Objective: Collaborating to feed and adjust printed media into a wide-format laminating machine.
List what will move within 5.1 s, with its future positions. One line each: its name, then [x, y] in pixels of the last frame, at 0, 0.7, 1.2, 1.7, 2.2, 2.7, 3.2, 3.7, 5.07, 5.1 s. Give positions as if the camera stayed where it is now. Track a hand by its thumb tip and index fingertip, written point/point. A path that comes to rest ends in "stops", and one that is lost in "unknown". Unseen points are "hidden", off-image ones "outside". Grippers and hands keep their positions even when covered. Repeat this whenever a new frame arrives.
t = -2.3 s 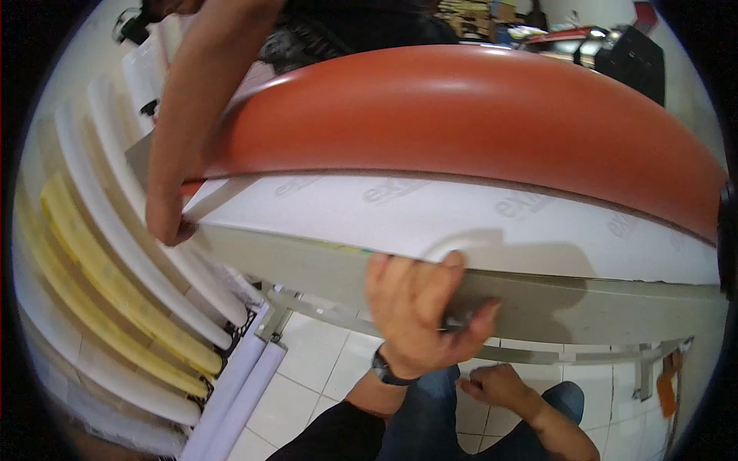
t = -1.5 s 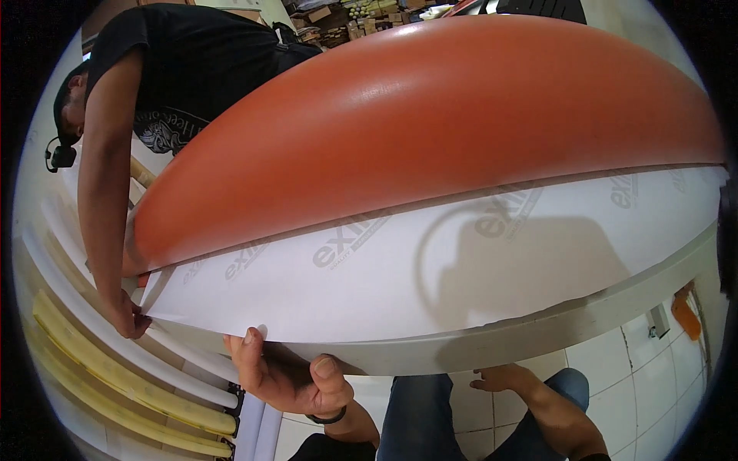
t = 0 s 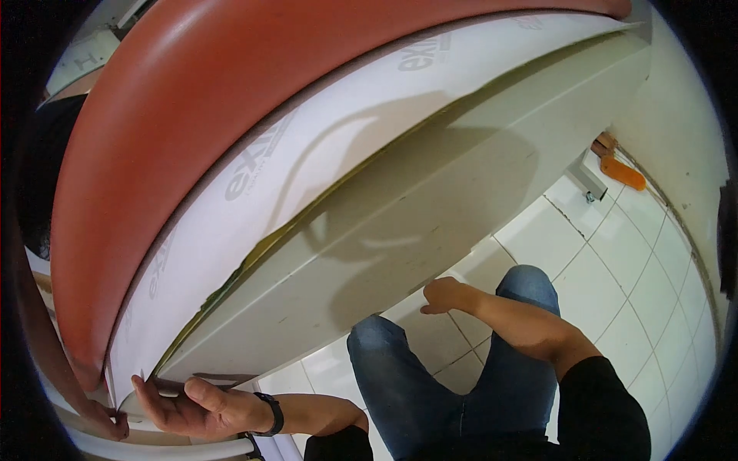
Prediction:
white sheet with grey logos: [263, 182] [286, 94] [301, 75] [297, 81] [294, 83] [285, 89] [243, 157] [138, 330] [138, 343] [136, 344]
left hand: [177, 389]/[131, 386] [182, 380]/[130, 377] [179, 379]/[131, 373] [181, 379]/[131, 372] [183, 382]/[130, 372] [184, 382]/[129, 375] [166, 380]/[131, 386] [204, 347]/[139, 357] [207, 359]/[143, 369] [206, 361]/[142, 371]
right hand: [422, 309]/[432, 299] [422, 306]/[426, 300] [421, 303]/[423, 299] [421, 303]/[425, 299] [420, 306]/[423, 299] [417, 306]/[423, 301] [412, 309]/[423, 300] [421, 304]/[431, 291] [423, 305]/[422, 288] [424, 305]/[422, 287]

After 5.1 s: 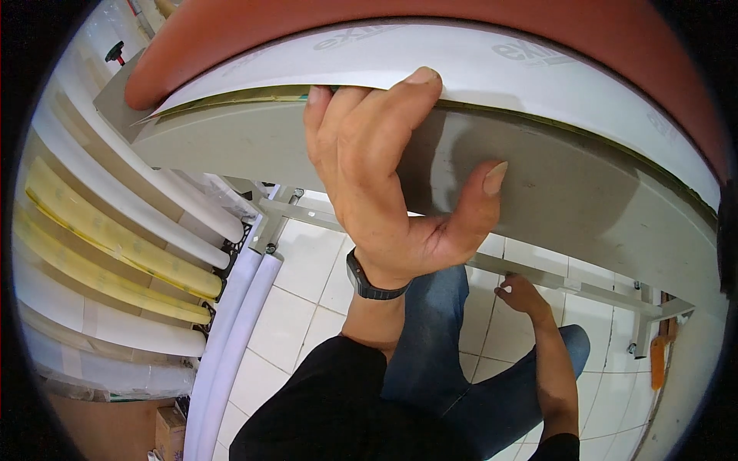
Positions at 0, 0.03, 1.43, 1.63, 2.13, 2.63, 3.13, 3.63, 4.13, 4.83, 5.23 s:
white sheet with grey logos: [444, 58] [442, 54] [426, 54] [427, 56] [429, 55] [440, 58] [574, 122] [633, 147] [579, 99] [516, 66] [527, 86]
left hand: [499, 170]/[413, 83] [499, 171]/[410, 82] [503, 169]/[413, 73] [500, 173]/[414, 77] [504, 172]/[406, 72] [503, 171]/[410, 78] [428, 180]/[344, 114] [442, 165]/[333, 91] [473, 139]/[393, 70] [508, 162]/[429, 78] [481, 166]/[387, 88]
right hand: [497, 291]/[505, 279] [497, 292]/[505, 278] [495, 296]/[505, 278] [494, 297]/[505, 279] [493, 298]/[503, 279] [495, 296]/[507, 276] [482, 300]/[491, 292] [478, 295]/[489, 288] [486, 300]/[495, 294] [497, 293]/[505, 283] [511, 288]/[519, 277]

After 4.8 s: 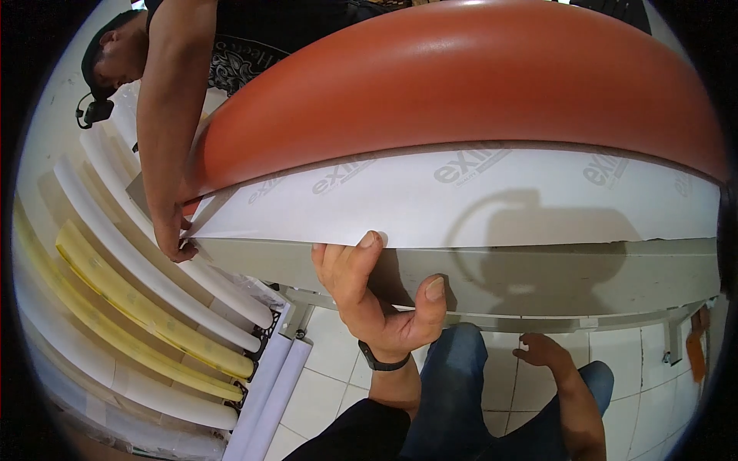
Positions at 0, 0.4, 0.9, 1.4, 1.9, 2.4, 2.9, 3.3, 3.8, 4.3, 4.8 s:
white sheet with grey logos: [444, 198] [461, 207] [532, 209] [447, 201] [445, 198] [439, 201] [437, 204] [438, 205] [441, 208] [448, 220] [437, 214]
left hand: [450, 281]/[374, 237] [430, 286]/[350, 246] [405, 287]/[320, 249] [425, 276]/[357, 243] [442, 272]/[376, 235] [444, 276]/[369, 236] [446, 281]/[371, 241] [449, 287]/[374, 242] [448, 287]/[372, 245] [441, 298]/[371, 270] [442, 299]/[362, 257]
right hand: [517, 354]/[525, 342] [528, 347]/[536, 335] stops

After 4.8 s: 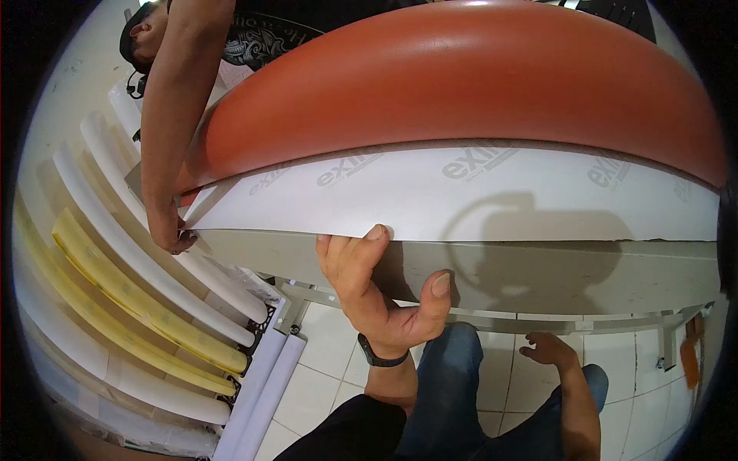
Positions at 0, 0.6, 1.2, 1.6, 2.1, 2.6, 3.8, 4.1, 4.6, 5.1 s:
white sheet with grey logos: [450, 194] [447, 194] [448, 194] [448, 195] [450, 193] [446, 191] [489, 190] [519, 190] [518, 187] [504, 180]
left hand: [453, 279]/[374, 233] [450, 279]/[376, 233] [452, 280]/[371, 232] [451, 282]/[368, 234] [453, 276]/[374, 231] [448, 278]/[370, 232] [413, 269]/[335, 226] [407, 265]/[339, 227] [430, 263]/[350, 222] [441, 266]/[369, 229]

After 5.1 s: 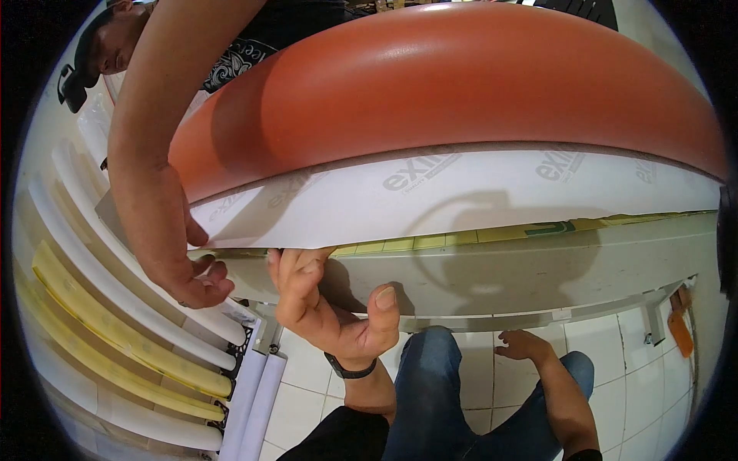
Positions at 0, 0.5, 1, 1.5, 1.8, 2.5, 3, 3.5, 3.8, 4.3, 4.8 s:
white sheet with grey logos: [450, 192] [449, 194] [421, 193] [420, 194] [422, 195] [426, 193] [435, 191] [423, 194] [420, 198] stops
left hand: [388, 289]/[310, 259] [395, 291]/[333, 262] [394, 284]/[328, 266] [400, 283]/[338, 264] [402, 283]/[340, 265] [404, 284]/[339, 264] [407, 282]/[341, 263] [407, 290]/[340, 264] [405, 287]/[341, 267] [401, 287]/[338, 268] [400, 289]/[331, 266]

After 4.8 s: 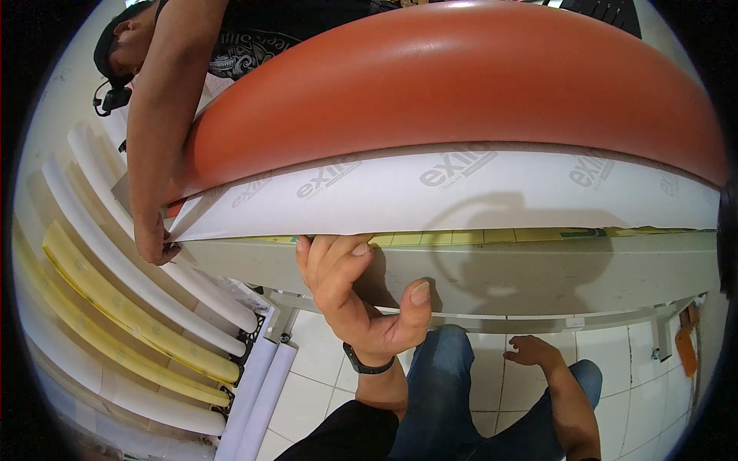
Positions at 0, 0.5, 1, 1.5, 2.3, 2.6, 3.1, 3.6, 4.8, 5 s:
white sheet with grey logos: [450, 190] [445, 191] [428, 194] [434, 194] [432, 187] [438, 188] [441, 190] [438, 190] [530, 185] [489, 187]
left hand: [429, 281]/[363, 254] [422, 282]/[350, 250] [408, 292]/[332, 254] [410, 289]/[320, 247] [414, 287]/[305, 246] [414, 286]/[302, 233] [403, 287]/[288, 241] [400, 278]/[288, 232] [363, 271]/[284, 225] [367, 279]/[270, 231]

